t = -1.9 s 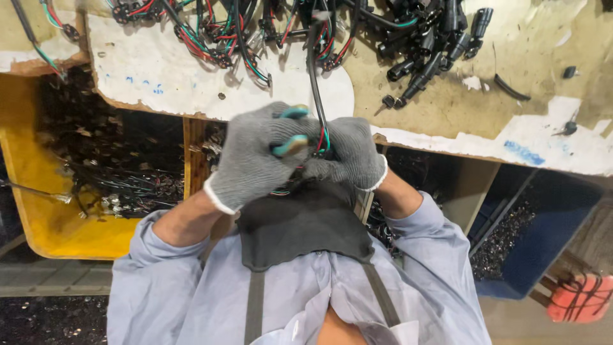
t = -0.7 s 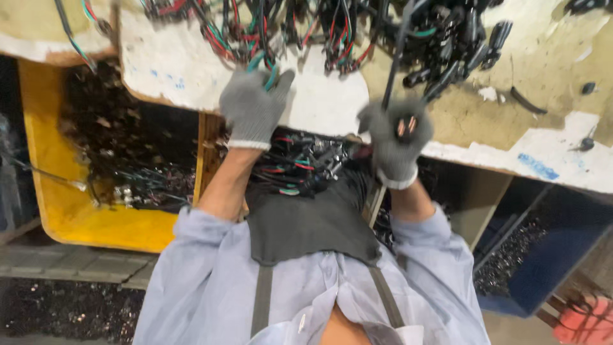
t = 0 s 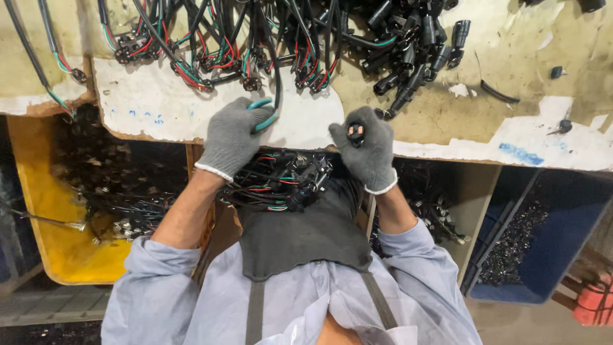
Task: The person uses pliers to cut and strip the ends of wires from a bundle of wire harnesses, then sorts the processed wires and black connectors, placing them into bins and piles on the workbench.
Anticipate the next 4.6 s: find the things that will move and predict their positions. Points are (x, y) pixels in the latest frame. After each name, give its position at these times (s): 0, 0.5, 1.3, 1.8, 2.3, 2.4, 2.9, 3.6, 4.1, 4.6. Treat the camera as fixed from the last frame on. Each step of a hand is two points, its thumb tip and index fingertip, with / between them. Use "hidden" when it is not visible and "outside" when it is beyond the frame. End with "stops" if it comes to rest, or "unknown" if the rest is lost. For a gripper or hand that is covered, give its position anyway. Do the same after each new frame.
teal-handled pliers: (263, 114) (255, 117) (200, 164) (306, 167) (290, 119) (282, 120) (270, 141) (298, 271) (282, 183) (268, 107)
black-sleeved wire harness: (275, 67) (272, 70) (306, 107) (230, 172) hidden hidden hidden hidden hidden hidden
black-sleeved wire harness: hidden hidden hidden hidden (310, 66) (303, 68) (315, 106) (275, 154) (259, 163) (221, 138)
black cylindrical connector: (355, 132) (328, 146) (323, 171) hidden hidden hidden hidden hidden hidden hidden
black cylindrical connector: hidden hidden hidden hidden hidden (387, 90) (330, 162) hidden hidden hidden
left hand: (272, 122)/(269, 113) (253, 125)/(265, 112) (254, 170)/(260, 161) (321, 180)/(315, 178) (300, 124)/(292, 125) (296, 130)/(286, 125) (299, 159)/(302, 136) (327, 268)/(341, 256) (339, 225)/(349, 207) (284, 119)/(278, 115)
right hand: (330, 123)/(348, 121) (306, 143)/(322, 140) (296, 192)/(312, 167) (305, 244)/(294, 210) (379, 92)/(382, 82) (380, 90)/(390, 79) (315, 177)/(323, 147) (303, 209)/(304, 192) (301, 223)/(296, 203) (386, 106)/(408, 98)

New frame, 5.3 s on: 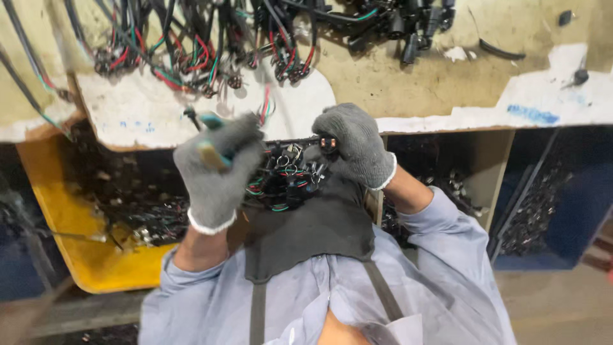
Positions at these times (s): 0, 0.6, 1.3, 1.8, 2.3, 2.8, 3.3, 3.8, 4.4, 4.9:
teal-handled pliers: (213, 142) (269, 117) (152, 174) (270, 73) (268, 98) (236, 113) (114, 183) (301, 142) (235, 84) (258, 92)
black-sleeved wire harness: (262, 72) (268, 61) (323, 98) (275, 183) hidden hidden hidden hidden hidden hidden
black-sleeved wire harness: hidden hidden hidden hidden (278, 55) (264, 63) (299, 86) hidden hidden hidden
black-sleeved wire harness: hidden hidden hidden hidden hidden hidden hidden hidden (278, 43) (251, 47)
black cylindrical connector: (329, 145) (333, 138) (305, 166) hidden hidden hidden hidden hidden hidden hidden
black cylindrical connector: hidden hidden hidden hidden (356, 33) (322, 131) (311, 157) hidden hidden hidden
left hand: (267, 134)/(262, 113) (280, 121)/(280, 110) (227, 180)/(223, 160) (294, 80)/(285, 77) (272, 105)/(270, 97) (280, 125)/(277, 98) (214, 189)/(201, 159) (311, 171)/(311, 146) (275, 114)/(252, 103) (287, 114)/(265, 105)
right hand: (307, 159)/(318, 130) (314, 149)/(335, 128) (290, 184)/(302, 161) (303, 201)/(290, 181) (353, 42)/(356, 28) (301, 138)/(315, 123) (284, 176)/(302, 152) (293, 211)/(288, 185) (363, 29)/(369, 7) (352, 35)/(358, 13)

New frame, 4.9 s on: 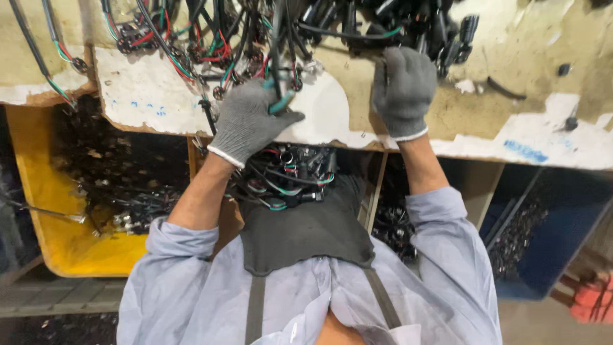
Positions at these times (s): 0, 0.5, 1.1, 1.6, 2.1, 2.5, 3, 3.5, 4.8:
teal-handled pliers: (277, 96) (276, 96) (269, 108) (252, 111) (270, 114) (280, 116) (291, 145) (270, 242) (301, 96)
black-sleeved wire harness: (278, 53) (316, 70) (304, 86) (284, 67) (286, 59) (287, 69) (326, 105) (296, 139) hidden
black-sleeved wire harness: hidden hidden hidden (349, 67) (349, 67) (349, 67) (349, 67) (349, 67) (315, 55)
black cylindrical connector: hidden (346, 50) (315, 53) (356, 30) outside (342, 131) (320, 166) hidden hidden
left hand: (302, 121)/(281, 109) (294, 113)/(278, 109) (287, 128)/(272, 120) (269, 119)/(266, 102) (269, 123)/(275, 112) (273, 125)/(279, 105) (311, 156)/(318, 132) (314, 259)/(327, 250) (314, 119)/(302, 101)
right hand: (375, 57)/(385, 39) (349, 57)/(356, 42) (294, 57)/(318, 53) unknown

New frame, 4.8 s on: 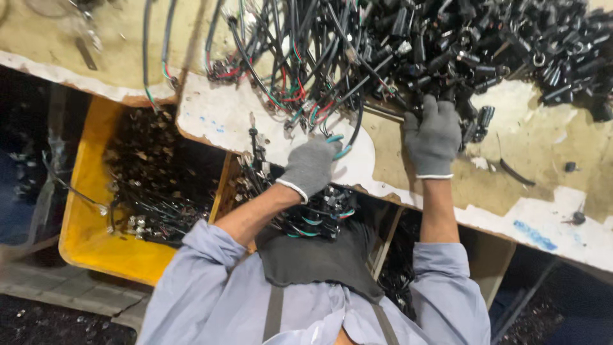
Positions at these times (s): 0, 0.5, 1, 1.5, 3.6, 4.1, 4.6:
teal-handled pliers: (338, 146) (313, 122) (325, 162) (251, 174) (317, 143) (312, 147) (320, 149)
black-sleeved wire harness: (360, 115) (358, 119) (365, 137) (349, 146) hidden hidden hidden
black cylindrical connector: hidden hidden (366, 194) (342, 211) hidden hidden hidden
left hand: (346, 166)/(338, 150) (329, 152)/(337, 134) (347, 187)/(353, 163) (304, 207)/(316, 192) (325, 157)/(316, 149) (319, 159)/(318, 147) (326, 157)/(322, 149)
right hand: (416, 113)/(432, 96) (387, 144)/(389, 143) (347, 210)/(361, 179) (331, 222)/(337, 209) (507, 240)/(501, 226) (438, 157)/(459, 152) (511, 173)/(507, 160)

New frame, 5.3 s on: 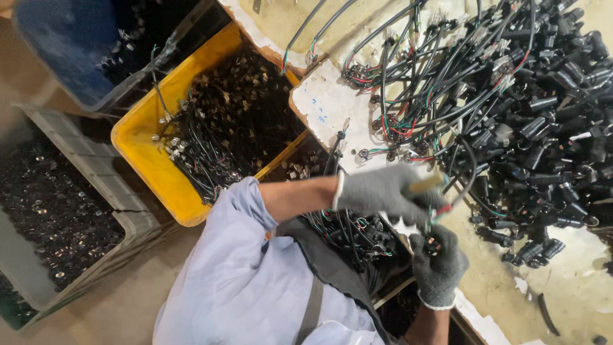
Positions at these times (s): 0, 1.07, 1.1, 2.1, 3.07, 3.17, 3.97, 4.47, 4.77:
teal-handled pliers: (427, 187) (444, 268) (443, 266) (410, 214) (416, 192) (414, 189) (403, 174) (372, 180) (365, 335)
black-sleeved wire harness: (491, 209) (491, 209) (491, 209) (491, 209) (462, 166) (467, 163) (518, 195) (478, 218) (405, 211)
black cylindrical connector: hidden hidden hidden hidden hidden hidden (425, 245) (408, 251) hidden
left hand: (419, 219)/(435, 208) (431, 291)/(456, 289) (428, 260)/(452, 254) (419, 229)/(406, 217) (405, 210)/(403, 190) (403, 208)/(401, 189) (407, 207)/(416, 197) (404, 233)/(406, 224) (368, 339)/(397, 328)
right hand: (412, 233)/(430, 227) (359, 287)/(369, 259) (357, 288)/(366, 260) (473, 218)/(479, 219) (472, 216)/(459, 220) (443, 225)/(435, 222) (405, 234)/(423, 234) (378, 242)/(401, 237) (359, 261)/(363, 252)

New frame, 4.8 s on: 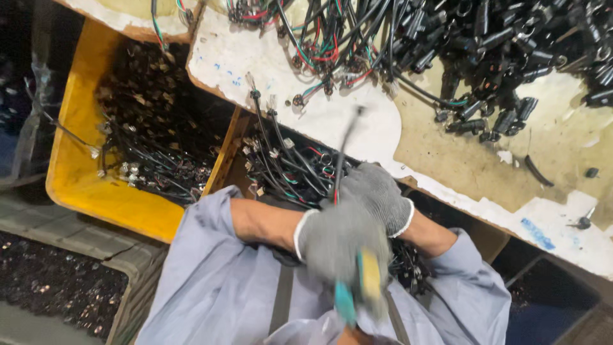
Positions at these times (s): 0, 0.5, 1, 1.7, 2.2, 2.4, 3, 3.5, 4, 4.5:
teal-handled pliers: (358, 286) (309, 111) (339, 107) (275, 91) (326, 112) (356, 136) (361, 148) (334, 246) (344, 100) (327, 87)
black-sleeved wire harness: hidden (355, 51) (360, 58) (338, 73) (378, 81) (399, 102) (400, 116) (338, 138) hidden hidden
black cylindrical connector: hidden hidden hidden (426, 109) (425, 152) (382, 168) (377, 180) hidden hidden hidden
left hand: (364, 286)/(386, 266) (323, 123)/(319, 118) (341, 133)/(336, 112) (327, 123)/(331, 98) (358, 140)/(367, 108) (374, 159)/(383, 133) (376, 167)/(394, 146) (357, 258)/(355, 253) (354, 123)/(342, 116) (330, 113)/(330, 88)
right hand: (341, 206)/(341, 197) (423, 93)/(460, 81) (475, 94)/(484, 101) (415, 121)/(435, 114) (411, 140)/(445, 126) (368, 166)/(381, 153) (355, 193)/(367, 151) (335, 202)/(330, 181) (462, 141)/(481, 136) (455, 123)/(474, 121)

